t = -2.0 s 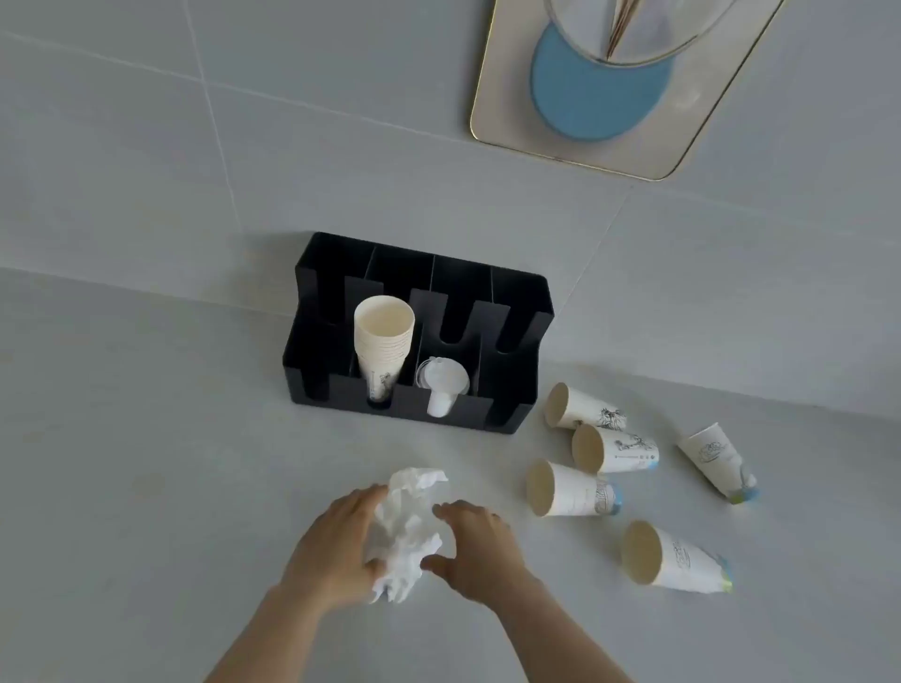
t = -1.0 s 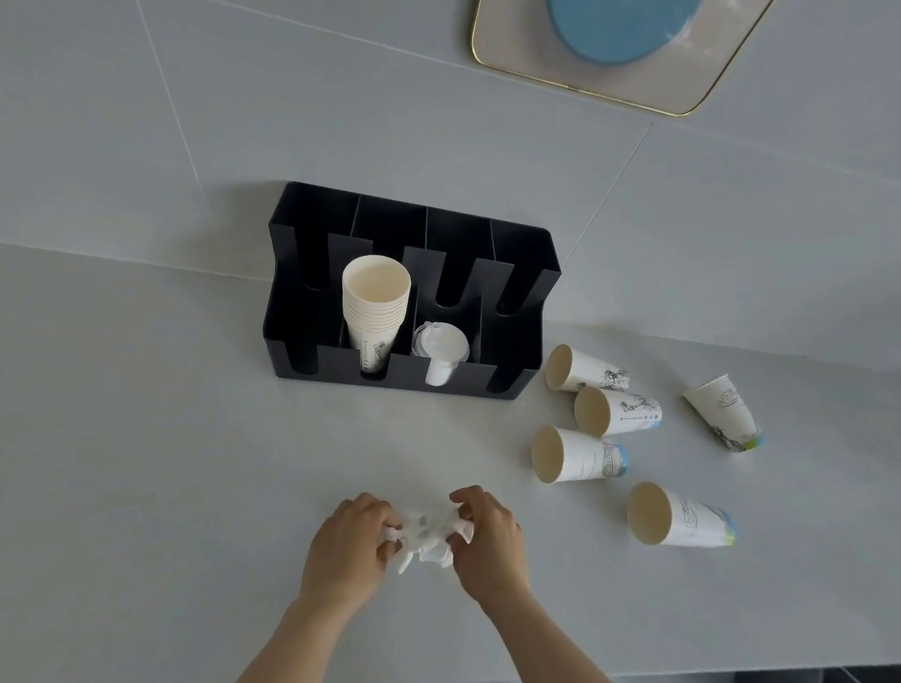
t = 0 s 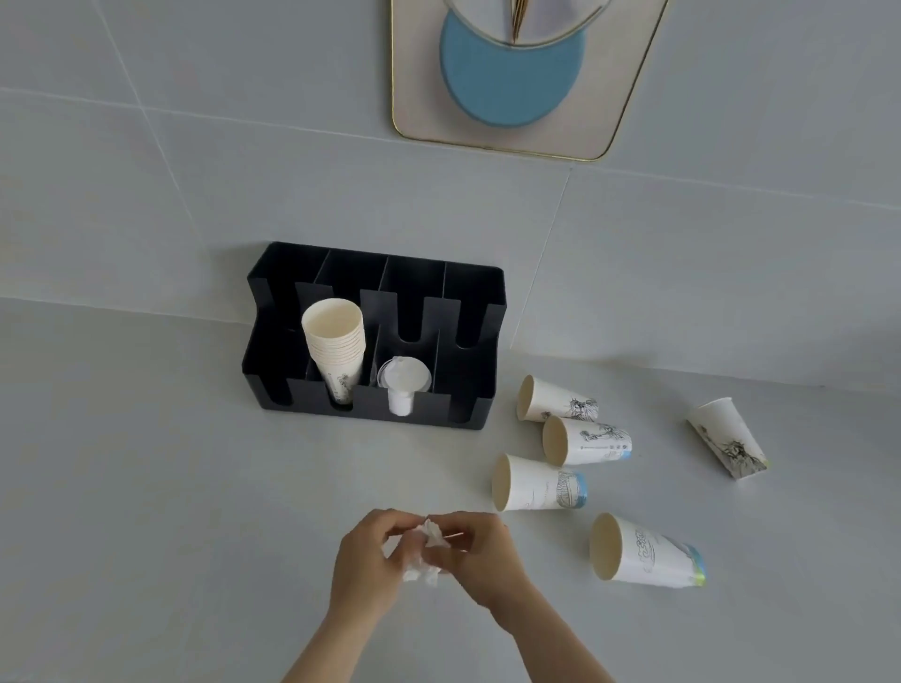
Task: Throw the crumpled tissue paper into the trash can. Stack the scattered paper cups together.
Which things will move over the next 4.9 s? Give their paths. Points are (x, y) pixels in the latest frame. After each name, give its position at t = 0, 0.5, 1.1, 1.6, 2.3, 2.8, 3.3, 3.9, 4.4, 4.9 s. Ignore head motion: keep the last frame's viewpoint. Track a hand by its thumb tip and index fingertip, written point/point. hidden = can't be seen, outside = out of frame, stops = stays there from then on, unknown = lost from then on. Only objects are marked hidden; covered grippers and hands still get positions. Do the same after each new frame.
crumpled white tissue: (421, 551) (423, 575) outside outside outside outside outside hidden hidden hidden
left hand: (420, 533)/(428, 529) (436, 568)/(433, 556) outside outside outside outside outside (191, 547)/(172, 483) (495, 484)/(480, 417) (536, 523)/(534, 446)
right hand: (428, 554)/(418, 534) (436, 565)/(439, 543) outside/(205, 667) outside outside outside outside (281, 537)/(292, 476) (553, 492)/(578, 442) (599, 588)/(606, 487)

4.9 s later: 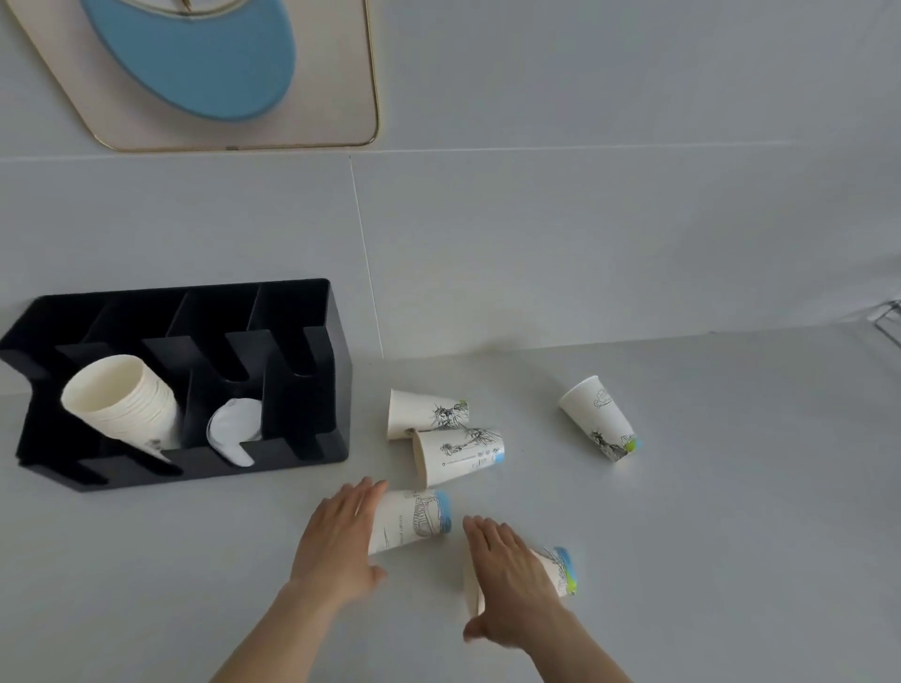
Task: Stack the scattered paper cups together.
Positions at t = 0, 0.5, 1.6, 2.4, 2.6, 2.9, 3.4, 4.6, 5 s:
white printed paper cup: (407, 518) (395, 510) (390, 549) (399, 538) (399, 537) (399, 536) (401, 545) (387, 510) (388, 500)
white printed paper cup: (542, 572) (512, 525) (408, 495) (401, 527) (401, 529) (401, 528) (401, 538) (389, 507) (392, 498)
white printed paper cup: (458, 455) (458, 455) (458, 455) (458, 455) (499, 534) (483, 450) (433, 475) (388, 502) (391, 492)
left hand: (387, 567)/(382, 478) (383, 538)/(376, 460) (424, 571)/(384, 483) (420, 577)/(390, 490) (419, 578)/(389, 490) (423, 577)/(390, 492) (423, 575)/(391, 492) (409, 539)/(364, 458) (405, 526)/(362, 452)
right hand: (458, 627)/(466, 506) (461, 554)/(486, 470) (380, 542)/(414, 437) (484, 582)/(453, 500) (482, 628)/(460, 525) (451, 470)/(506, 394) (425, 510)/(454, 421) (426, 459)/(438, 412) (406, 463)/(409, 400)

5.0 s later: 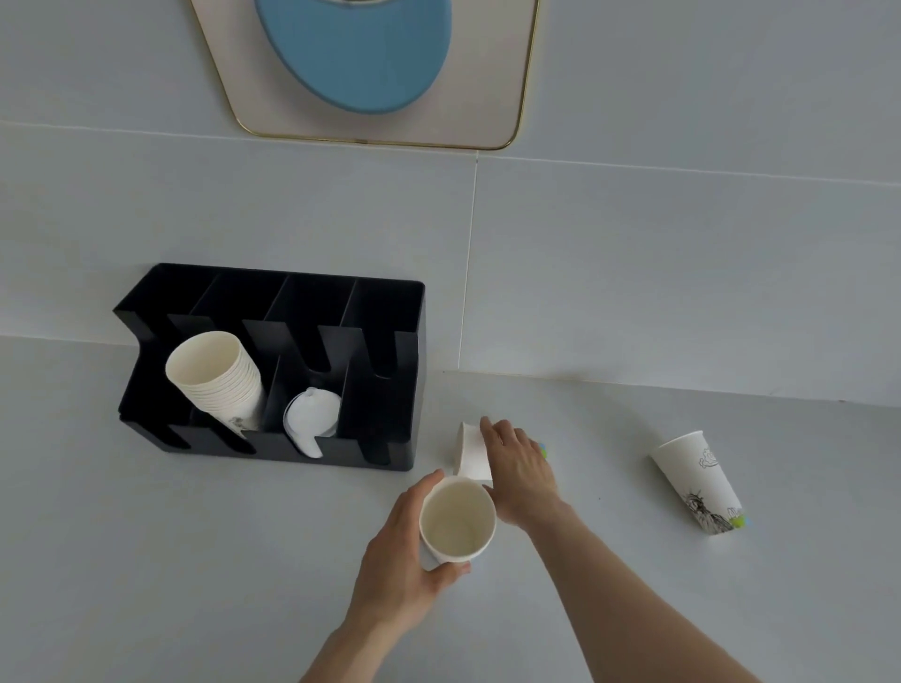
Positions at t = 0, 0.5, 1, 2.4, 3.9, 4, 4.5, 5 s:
white printed paper cup: (455, 530) (454, 530) (459, 541) (472, 530) (482, 532) (483, 535) (484, 548) (481, 549)
white printed paper cup: (456, 525) (456, 526) (460, 537) (472, 526) (483, 527) (485, 529) (484, 540) (481, 540)
white printed paper cup: (458, 520) (504, 512) (613, 605) (700, 561) (764, 641) (774, 657) outside outside
white printed paper cup: (493, 453) (541, 465) hidden (639, 547) (700, 611) (755, 644) hidden outside
white printed paper cup: (698, 482) (698, 482) (698, 482) (688, 462) (482, 512) (481, 516) stops
left hand: (474, 566)/(439, 476) (473, 571)/(440, 476) (484, 577)/(452, 481) (490, 575)/(462, 479) (505, 574)/(472, 476) (508, 580)/(469, 472) (437, 539)/(431, 512) (445, 509)/(451, 519)
right hand: (475, 490)/(487, 423) (494, 498)/(529, 453) (479, 509)/(529, 411) (664, 463)/(713, 434) (473, 559)/(515, 446) (475, 552)/(504, 458) (480, 541)/(507, 467) (527, 531)/(535, 549)

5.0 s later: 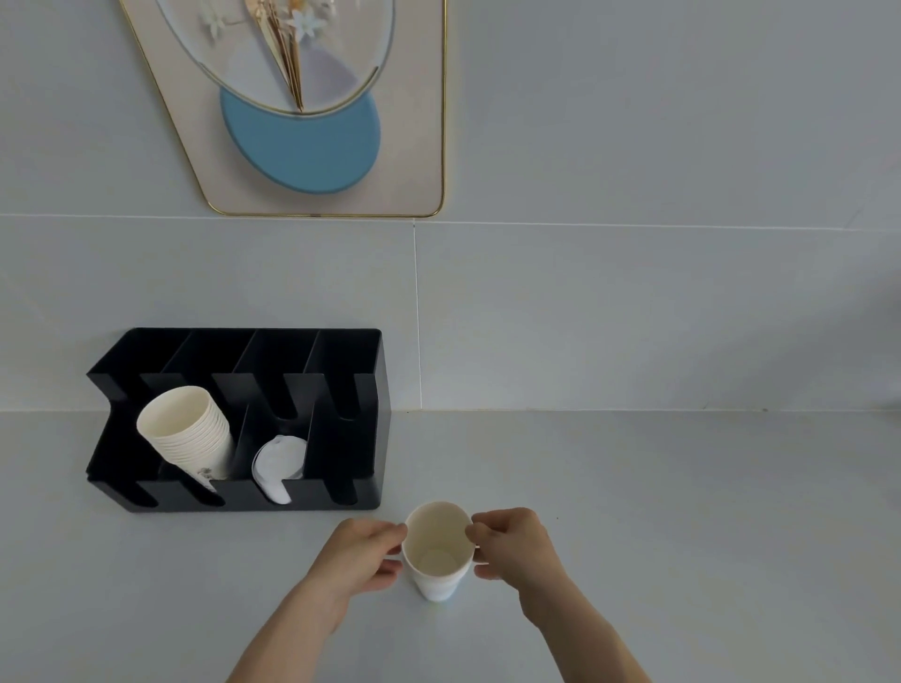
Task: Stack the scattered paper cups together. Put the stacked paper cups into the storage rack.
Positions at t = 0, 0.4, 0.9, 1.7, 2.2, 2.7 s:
white printed paper cup: (438, 566) (422, 569) (295, 470) (100, 373) (146, 403) (154, 416)
white printed paper cup: (438, 558) (422, 560) (296, 458) (103, 360) (148, 397) (156, 409)
white printed paper cup: (438, 552) (422, 553) (296, 449) (102, 353) (148, 392) (156, 405)
white printed paper cup: (438, 548) (422, 547) (296, 439) (103, 344) (149, 386) (158, 400)
white printed paper cup: (438, 542) (422, 542) (293, 429) (89, 332) (146, 380) (156, 396)
left hand: (403, 531)/(409, 541) (386, 534)/(402, 544) (251, 409)/(263, 431) (50, 315)/(70, 325) (110, 382)/(125, 381) (119, 398)/(122, 394)
right hand: (479, 545)/(487, 560) (468, 541)/(462, 558) (348, 409)/(346, 428) (157, 320)/(153, 332) (193, 378)/(188, 388) (201, 396)/(194, 392)

